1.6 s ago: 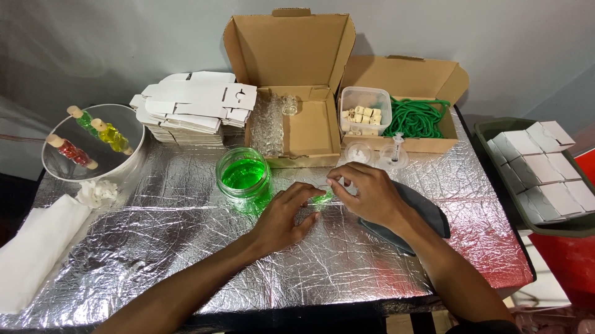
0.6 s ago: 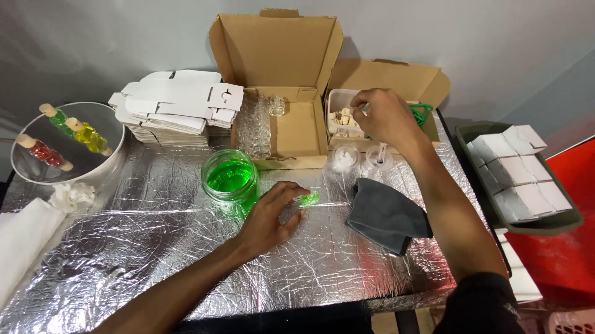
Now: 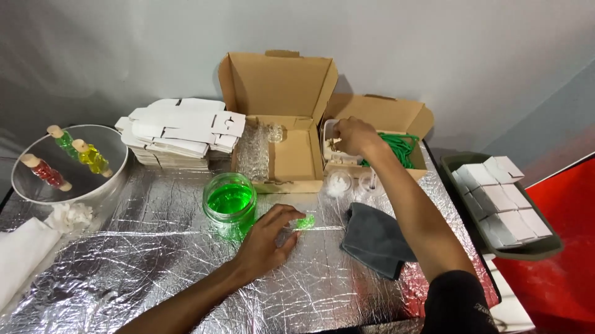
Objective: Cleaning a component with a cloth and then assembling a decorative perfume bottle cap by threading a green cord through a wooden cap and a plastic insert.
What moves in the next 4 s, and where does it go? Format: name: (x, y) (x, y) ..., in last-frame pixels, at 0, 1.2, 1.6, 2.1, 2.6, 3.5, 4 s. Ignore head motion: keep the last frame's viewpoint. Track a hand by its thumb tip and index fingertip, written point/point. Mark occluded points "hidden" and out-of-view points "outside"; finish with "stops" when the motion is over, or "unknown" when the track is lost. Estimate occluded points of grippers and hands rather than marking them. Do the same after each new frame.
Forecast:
wooden bottle cap: hidden (340, 124) (305, 207) (296, 227) stops
right hand: (340, 146)/(337, 139) (338, 129)/(337, 124) (305, 216)/(302, 192) (299, 224)/(292, 206) (341, 140)/(344, 139) (334, 135)/(336, 135) (334, 147)/(338, 143)

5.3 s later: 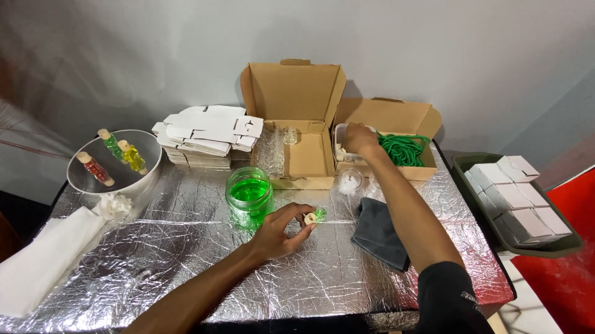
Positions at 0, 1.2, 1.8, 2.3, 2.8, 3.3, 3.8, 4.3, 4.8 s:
wooden bottle cap: (310, 218) (311, 220) (305, 213) (311, 220) (315, 253) (317, 249) stops
green cord: hidden hidden hidden hidden hidden hidden (393, 140) (405, 111) (450, 89)
left hand: (310, 224)/(314, 212) (314, 226)/(316, 217) (307, 217)/(309, 210) (313, 223)/(319, 213) (323, 259)/(318, 253) (322, 255)/(322, 251) (323, 256)/(322, 251) (323, 258)/(327, 249) (324, 257)/(327, 249)
right hand: (347, 143)/(353, 137) (335, 204)/(333, 208) (338, 222)/(332, 219) (404, 146)/(399, 136) (390, 153)/(392, 148) (391, 152)/(389, 147) (395, 149)/(390, 143) (420, 99)/(423, 96) (474, 79)/(489, 58)

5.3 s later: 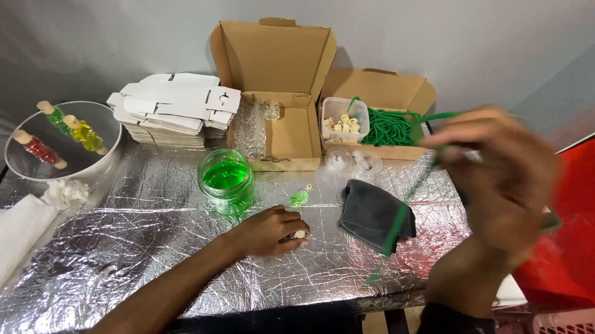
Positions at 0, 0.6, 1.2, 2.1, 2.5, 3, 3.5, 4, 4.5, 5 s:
wooden bottle cap: (299, 234) (299, 232) (303, 214) (296, 203) (293, 198) (292, 198) (293, 206) (290, 199) (293, 203) (296, 205)
green cord: (418, 181) (349, 237) (324, 233) (332, 242) stops
left hand: (306, 243)/(308, 234) (304, 239)/(305, 233) (304, 219)/(310, 213) (300, 209)/(298, 199) (299, 202)/(300, 193) (295, 198)/(297, 195) (299, 212)/(294, 203) (296, 203)/(294, 196) (298, 208)/(298, 199) (299, 206)/(300, 202)
right hand: (441, 150)/(432, 141) (351, 200)/(343, 202) (333, 273)/(330, 270) (304, 199)/(302, 193) (305, 197)/(300, 195) (308, 192)/(304, 193) (301, 200)/(297, 196) (307, 203)/(308, 204) (306, 212)/(308, 212) (304, 212)/(302, 211)

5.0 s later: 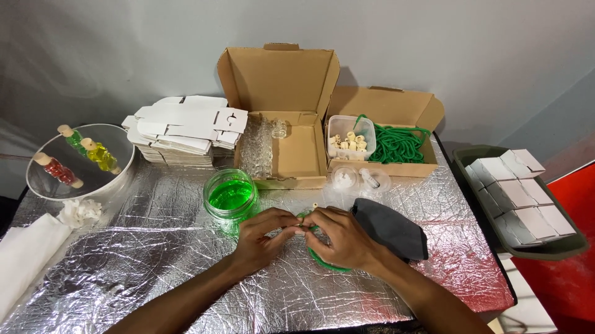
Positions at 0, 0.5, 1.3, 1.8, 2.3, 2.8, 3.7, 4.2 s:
wooden bottle cap: (297, 226) (296, 221) (296, 217) stops
left hand: (300, 227)/(301, 223) (296, 224)/(301, 217) (295, 221)/(293, 213) stops
right hand: (306, 234)/(304, 232) (309, 217)/(300, 214) (309, 216)/(304, 214) (304, 223)/(299, 219) (306, 217)/(304, 214) (304, 223)/(302, 220) (305, 222)/(304, 220) (306, 220)/(306, 217)

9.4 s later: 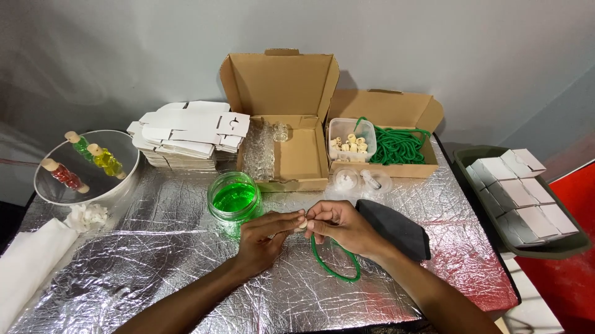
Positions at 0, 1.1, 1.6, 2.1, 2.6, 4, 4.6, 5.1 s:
wooden bottle cap: (302, 224) (301, 221) (302, 222) (306, 226) (304, 228) (309, 228) (309, 228) (330, 203)
green cord: (340, 276) (339, 266) (339, 265) (341, 266) (341, 266) (343, 269) (343, 269) (336, 263)
right hand: (307, 225)/(305, 226) (309, 227)/(310, 222) (309, 226)/(302, 215) (309, 229)/(302, 219) (308, 228)/(300, 222) (308, 233)/(308, 232) (305, 228)/(308, 232) (333, 203)/(327, 206)

